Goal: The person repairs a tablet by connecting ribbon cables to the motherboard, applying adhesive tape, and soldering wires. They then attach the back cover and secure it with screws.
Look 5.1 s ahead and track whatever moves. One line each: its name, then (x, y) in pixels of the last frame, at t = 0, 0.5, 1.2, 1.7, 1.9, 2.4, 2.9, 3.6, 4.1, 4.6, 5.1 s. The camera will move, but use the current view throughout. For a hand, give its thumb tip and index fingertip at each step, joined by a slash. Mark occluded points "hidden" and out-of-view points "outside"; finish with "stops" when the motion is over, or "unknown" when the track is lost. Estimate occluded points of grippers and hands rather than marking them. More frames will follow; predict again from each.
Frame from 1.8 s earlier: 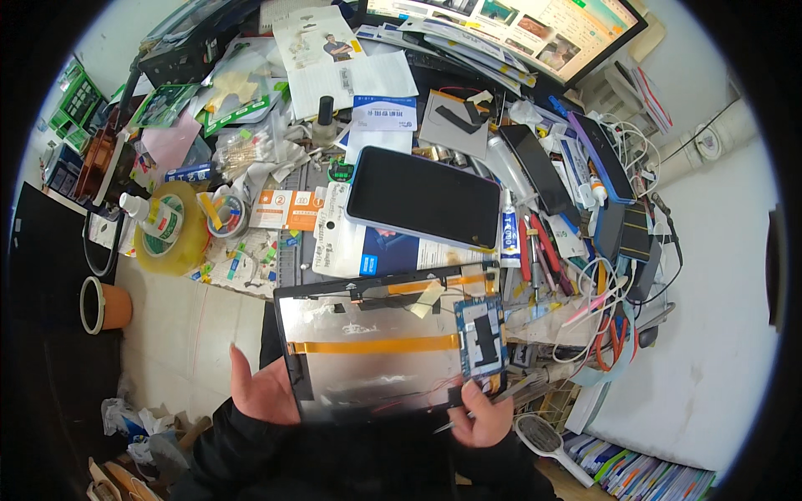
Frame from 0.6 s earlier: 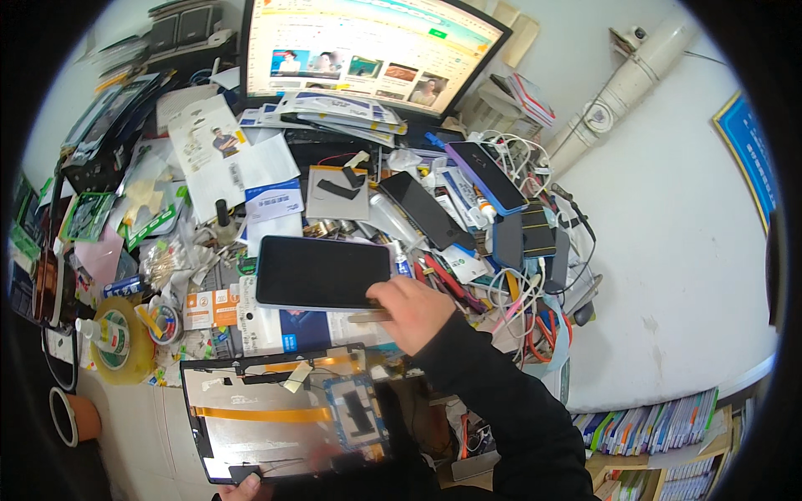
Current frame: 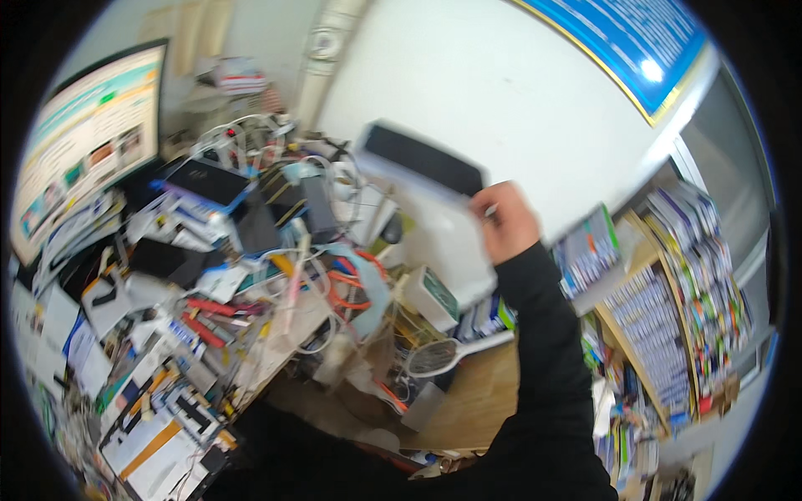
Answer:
opened tablet with orange ribbon cable: (163, 438) (143, 443) (167, 408) stops
silver battery with black tape: (107, 301) (107, 301) (107, 301) (107, 301) (105, 292) (78, 314) (90, 439) (156, 482) (189, 492) (200, 496) outside
metal tweezers: (491, 213) (408, 219) (278, 235) (149, 240) (146, 223) (124, 241) (141, 373) (207, 466) (214, 402) (216, 400) (245, 421)
left hand: outside/(157, 499) (150, 495)/(145, 478) (203, 471)/(202, 454) (235, 500)/(230, 477) (241, 500)/(238, 478) outside/(237, 477) (131, 454)/(125, 412) (153, 492)/(162, 456) (172, 500)/(187, 470) outside/(195, 477) outside/(189, 494)
right hand: (488, 215)/(482, 208) (614, 219)/(625, 221) (291, 225)/(273, 207) (143, 266)/(147, 230) (142, 264)/(148, 227) (118, 271)/(126, 266) (146, 417)/(131, 390) (198, 460)/(156, 442) (211, 445)/(202, 435) (216, 448)/(217, 441) (238, 470)/(236, 462)

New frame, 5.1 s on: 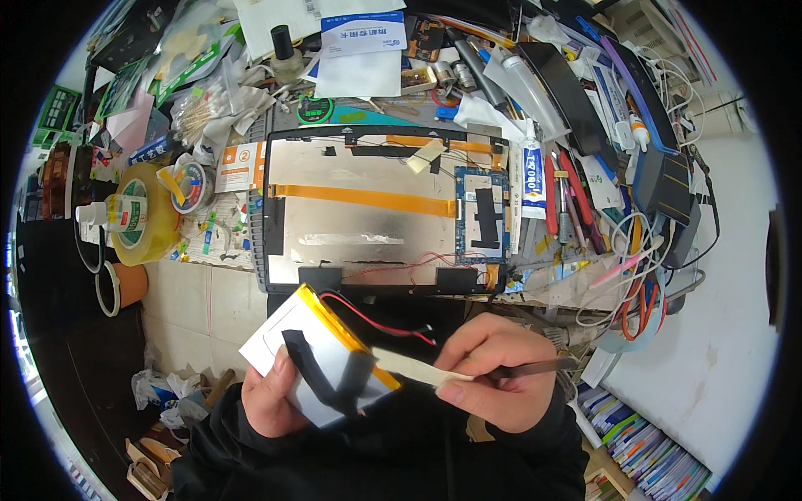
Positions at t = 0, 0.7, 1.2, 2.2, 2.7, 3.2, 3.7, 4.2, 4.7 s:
silver battery with black tape: (321, 357) (242, 326) (236, 325) (299, 309) (297, 316) (310, 293) (328, 242) (313, 213) (320, 195)
metal tweezers: (520, 371) (524, 346) (514, 317) (492, 340) (484, 350) (485, 351) (487, 346) stops
left hand: (272, 346)/(305, 308) (192, 317)/(232, 292) (191, 311)/(230, 286) (257, 298)/(283, 266) (255, 293)/(288, 271) (302, 278)/(304, 246) (327, 228)/(326, 213) (281, 216)/(306, 192) (273, 185)/(304, 185)
right hand: (439, 394)/(448, 385) (517, 336)/(513, 326) (480, 287)/(476, 253) (490, 305)/(472, 284) (493, 313)/(474, 293) (481, 312)/(471, 294) (481, 308)/(473, 292) (490, 311)/(474, 291) (493, 313)/(475, 288)

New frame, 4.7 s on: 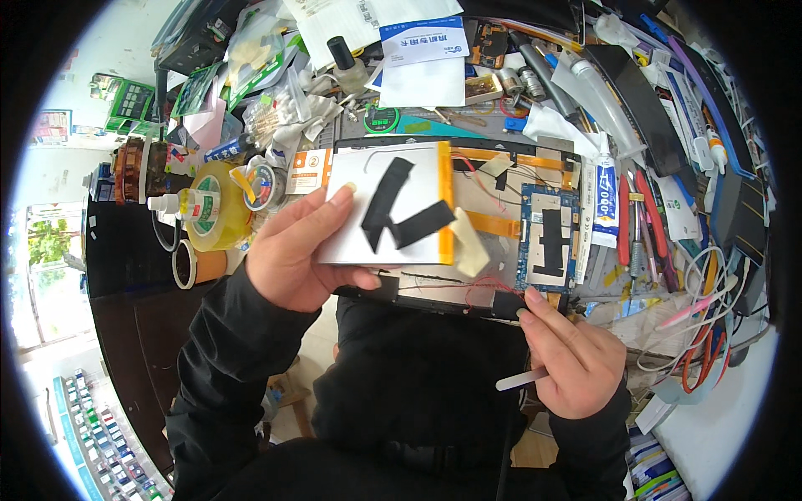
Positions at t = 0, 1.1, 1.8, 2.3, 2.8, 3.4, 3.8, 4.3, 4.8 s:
silver battery with black tape: (386, 204) (422, 233) (425, 227) (427, 229) (424, 228) (430, 230) (429, 230) (427, 223) (427, 223)
left hand: (335, 193)/(370, 194) (389, 216)/(408, 231) (398, 216)/(394, 244) (401, 222)/(370, 263) (402, 226)/(360, 267) (402, 230)/(358, 263) (397, 328)/(399, 254) (402, 321)/(406, 245) (389, 303)/(402, 244)

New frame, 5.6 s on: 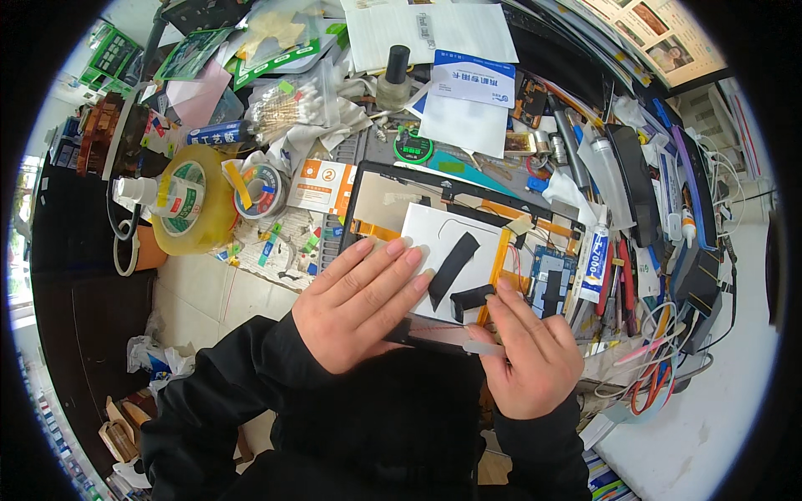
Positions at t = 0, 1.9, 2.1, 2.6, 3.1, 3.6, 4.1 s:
metal tweezers: (457, 343) (287, 368) (278, 371) (393, 375) (394, 380) (348, 367) (428, 372)
soldering iron with black handle: hidden (730, 296) (732, 276) (719, 383) (642, 317) (580, 332) (611, 364)
left hand: (397, 341)/(422, 275) (305, 374)/(337, 365) (287, 387)/(321, 358) (442, 370)/(452, 349) (418, 362)/(426, 352) (376, 354)/(386, 334) (488, 350)/(503, 341)
right hand: (484, 328)/(496, 297) (740, 299)/(736, 280) (744, 302)/(741, 290) (720, 401)/(706, 405) (668, 365)/(655, 321) (608, 355)/(585, 307) (622, 396)/(629, 374)

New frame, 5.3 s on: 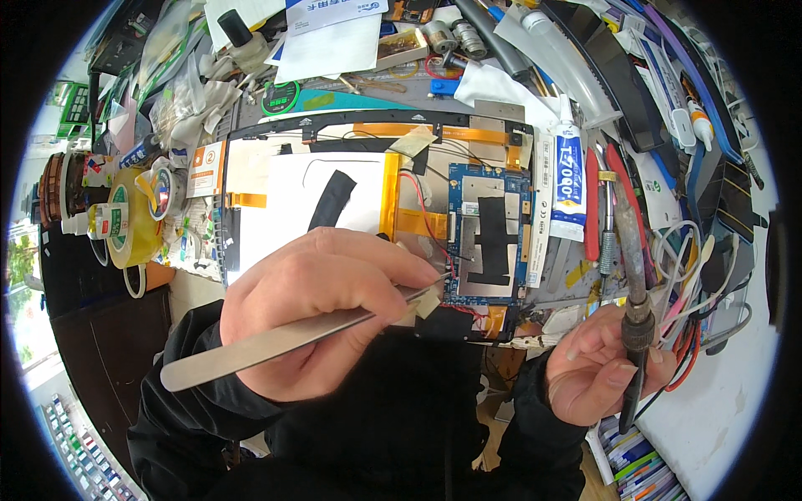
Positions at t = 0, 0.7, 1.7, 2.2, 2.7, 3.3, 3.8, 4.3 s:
metal tweezers: (307, 331) (309, 326) (295, 348) (291, 359) (289, 363) (290, 364) (291, 364) hidden
soldering iron with black handle: (638, 319) (634, 322) (566, 365) (559, 362) (558, 360) (557, 359) (554, 359) (570, 369)
right hand: (617, 377)/(650, 346) (619, 385)/(653, 337) (591, 392)/(608, 367) (578, 393)/(600, 371) (576, 390)/(599, 369) (569, 387)/(600, 366) (561, 384)/(597, 367) (590, 397)/(604, 377)

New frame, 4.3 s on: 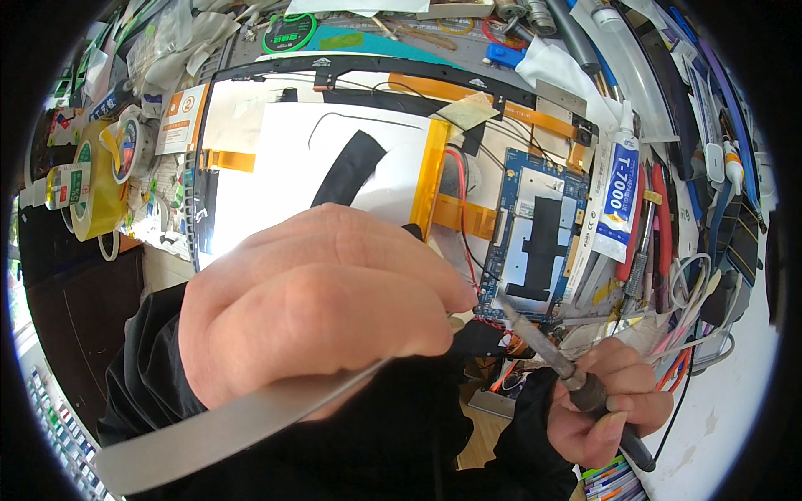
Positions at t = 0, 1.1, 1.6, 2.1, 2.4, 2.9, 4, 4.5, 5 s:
metal tweezers: hidden (280, 363) (275, 359) (271, 358) (269, 363) (269, 367) (271, 367) (271, 368) (194, 380)
soldering iron with black handle: (586, 392) (607, 388) (607, 389) (589, 372) (585, 369) (582, 370) (576, 371) (598, 377) (741, 373)
right hand: (606, 424)/(616, 402) (622, 432)/(631, 401) (623, 430)/(630, 401) (610, 409)/(624, 380) (602, 407)/(621, 378) (589, 405)/(620, 378) (575, 403)/(615, 383) (625, 413)/(620, 392) (722, 440)/(740, 379)

